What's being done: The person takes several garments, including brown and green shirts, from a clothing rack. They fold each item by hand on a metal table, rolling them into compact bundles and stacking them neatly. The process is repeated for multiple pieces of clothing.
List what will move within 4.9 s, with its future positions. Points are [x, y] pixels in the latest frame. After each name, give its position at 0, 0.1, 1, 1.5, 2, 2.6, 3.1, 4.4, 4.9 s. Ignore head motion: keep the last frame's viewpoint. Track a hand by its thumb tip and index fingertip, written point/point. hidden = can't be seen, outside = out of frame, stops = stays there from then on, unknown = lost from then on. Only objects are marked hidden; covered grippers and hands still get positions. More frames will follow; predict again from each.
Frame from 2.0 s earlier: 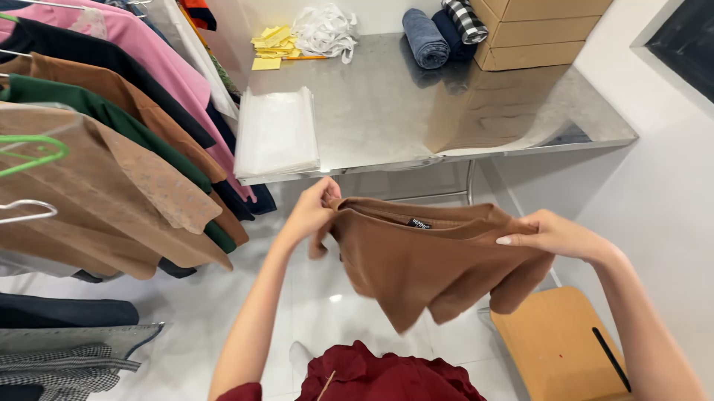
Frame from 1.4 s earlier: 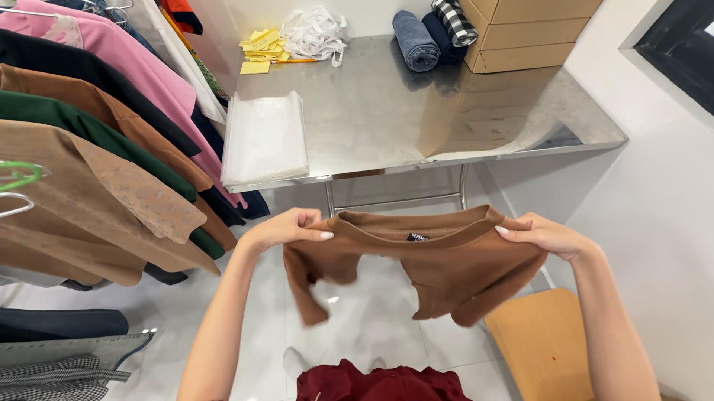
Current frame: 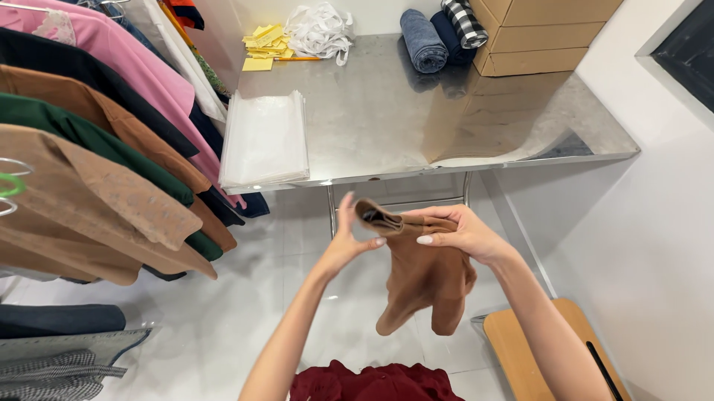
plain brown shirt: [426, 267] [423, 272] [397, 227] [372, 218] [375, 137] [384, 129] [388, 122] [388, 141] [388, 130]
left hand: [388, 241]/[351, 191] [390, 243]/[388, 204] [342, 215]/[347, 216] [346, 172]/[352, 175] [348, 97]/[350, 99] [358, 77]/[357, 78] [355, 80]/[354, 77] [351, 114]/[358, 106] [352, 111]/[358, 107]
right hand: [414, 242]/[401, 212] [418, 245]/[404, 215] [440, 209]/[427, 189] [411, 172]/[405, 160] [402, 106]/[401, 104] [398, 80]/[398, 79] [389, 72]/[386, 71] [390, 99]/[391, 97] [389, 92]/[391, 84]

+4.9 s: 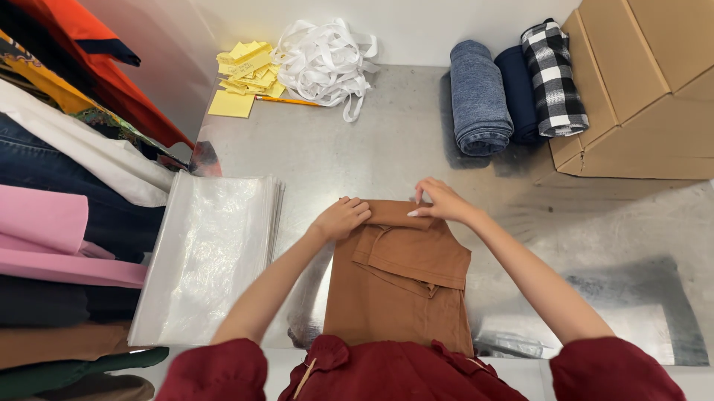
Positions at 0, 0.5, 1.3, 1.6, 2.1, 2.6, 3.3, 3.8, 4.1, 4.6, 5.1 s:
plain brown shirt: [399, 276] [398, 277] [394, 282] [394, 285] [393, 280] [394, 283] [400, 280] [405, 275] [402, 273] [399, 251] [402, 253]
left hand: [353, 221]/[362, 217] [364, 230]/[371, 198] [372, 237]/[362, 214] [363, 241]/[368, 207] [361, 222]/[370, 197] [380, 243]/[363, 228] [369, 235]/[374, 202] [379, 242]/[373, 221] [366, 223]/[363, 197] [362, 219]/[369, 197] [367, 248]/[361, 232]
right hand: [412, 217]/[418, 201] [413, 231]/[408, 206] [400, 229]/[400, 214] [406, 250]/[402, 215] [407, 230]/[404, 202] [397, 238]/[395, 218] [404, 242]/[398, 207] [407, 239]/[401, 208] [398, 226]/[397, 209] [404, 232]/[395, 198] [395, 250]/[397, 219]

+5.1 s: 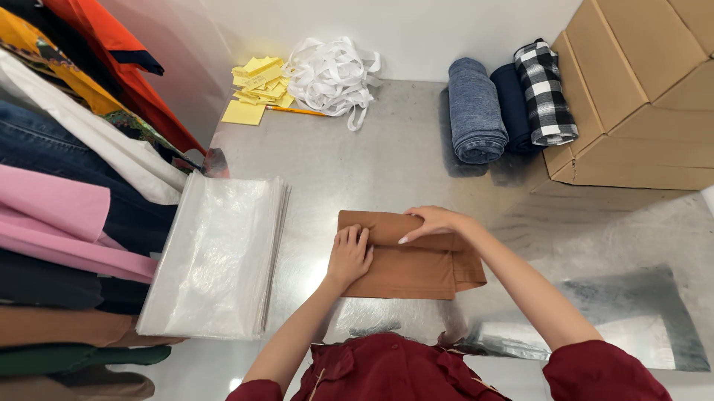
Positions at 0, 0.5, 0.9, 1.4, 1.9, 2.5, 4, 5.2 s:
plain brown shirt: [406, 252] [402, 249] [400, 240] [399, 243] [397, 168] [395, 123] [378, 123] [378, 123]
left hand: [372, 247]/[367, 231] [370, 254]/[372, 220] [366, 221]/[372, 212] [367, 242]/[372, 208] [403, 192]/[380, 185] [403, 155]/[394, 134] [198, 221]/[214, 213] outside
right hand: [400, 246]/[401, 219] [407, 256]/[401, 219] [403, 264]/[401, 221] [395, 266]/[398, 225] [386, 173]/[411, 168] [407, 138]/[409, 130] [410, 213]/[395, 203] outside

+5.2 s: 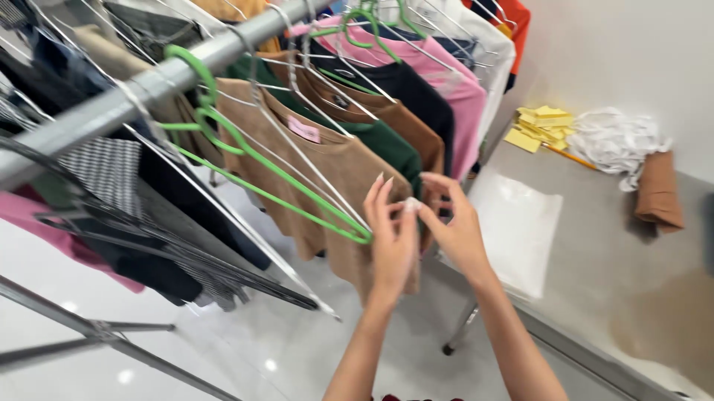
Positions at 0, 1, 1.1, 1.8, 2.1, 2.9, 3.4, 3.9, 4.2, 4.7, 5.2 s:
tan patterned long-sleeve shirt: [318, 189] [315, 194] [320, 202] [390, 327] outside outside outside outside outside outside outside
left hand: [410, 209]/[390, 182] [394, 211]/[388, 224] [393, 220]/[389, 234] [369, 246]/[357, 252] [449, 308]/[442, 293] outside outside [512, 360]/[522, 363] [502, 360]/[501, 353] outside outside
right hand: [415, 205]/[424, 174] [426, 264]/[421, 262] [428, 268]/[420, 268] [414, 280]/[407, 281] [464, 334]/[462, 326] outside outside outside outside outside outside

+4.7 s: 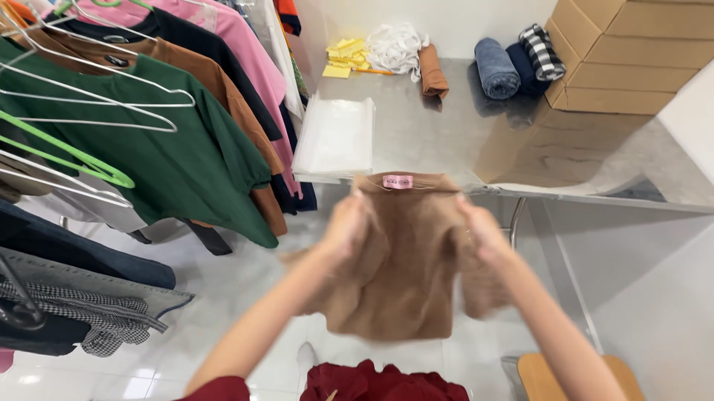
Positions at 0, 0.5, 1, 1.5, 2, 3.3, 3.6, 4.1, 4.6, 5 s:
tan patterned long-sleeve shirt: [402, 258] [393, 274] [403, 282] [430, 284] [413, 235] [439, 156] [440, 158] [439, 147] [429, 145] [429, 148]
left hand: [370, 202]/[377, 206] [408, 235]/[407, 241] [424, 235]/[434, 245] [400, 238]/[401, 239] [386, 190]/[399, 183] [411, 122]/[409, 125] [417, 115]/[416, 116] [412, 94]/[408, 96] [418, 119]/[410, 119] [401, 107]/[381, 107]
right hand: [455, 196]/[446, 207] [393, 236]/[397, 248] [413, 269]/[418, 259] [464, 245]/[441, 223] [485, 215]/[486, 210] [482, 136]/[475, 143] [483, 132]/[477, 140] [467, 103]/[462, 109] [449, 116]/[456, 124] [452, 114]/[457, 118]

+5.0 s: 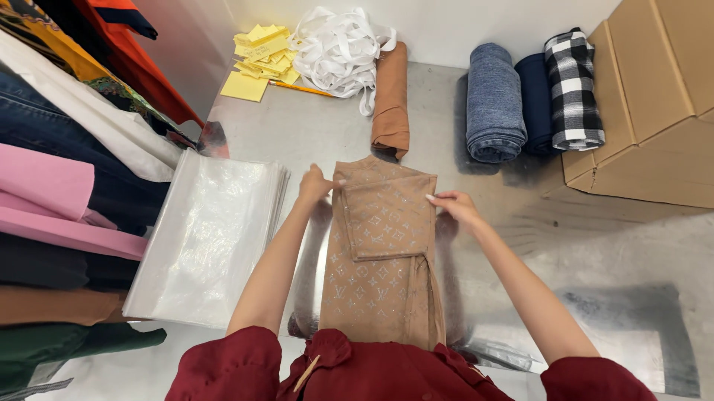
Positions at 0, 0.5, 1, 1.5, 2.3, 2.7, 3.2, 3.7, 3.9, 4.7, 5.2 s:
tan patterned long-sleeve shirt: [384, 254] [388, 256] [388, 271] [391, 268] [397, 266] [395, 268] [404, 261] stops
left hand: [346, 183]/[318, 172] [350, 203]/[348, 197] [356, 207]/[351, 202] [355, 219]/[367, 192] [373, 216]/[365, 200] [369, 227]/[376, 192] [377, 206]/[387, 195] [390, 214]/[392, 183] [384, 219]/[389, 190] [397, 223]/[385, 210] [389, 228]/[396, 190]
right hand: [428, 198]/[438, 196] [431, 207]/[432, 198] [448, 213]/[430, 213] [429, 228]/[428, 203] [441, 219]/[441, 215] [434, 232]/[428, 204] [442, 212]/[440, 192] [441, 219]/[439, 191] [434, 228]/[431, 199] [441, 226]/[440, 210] [430, 234]/[428, 202]

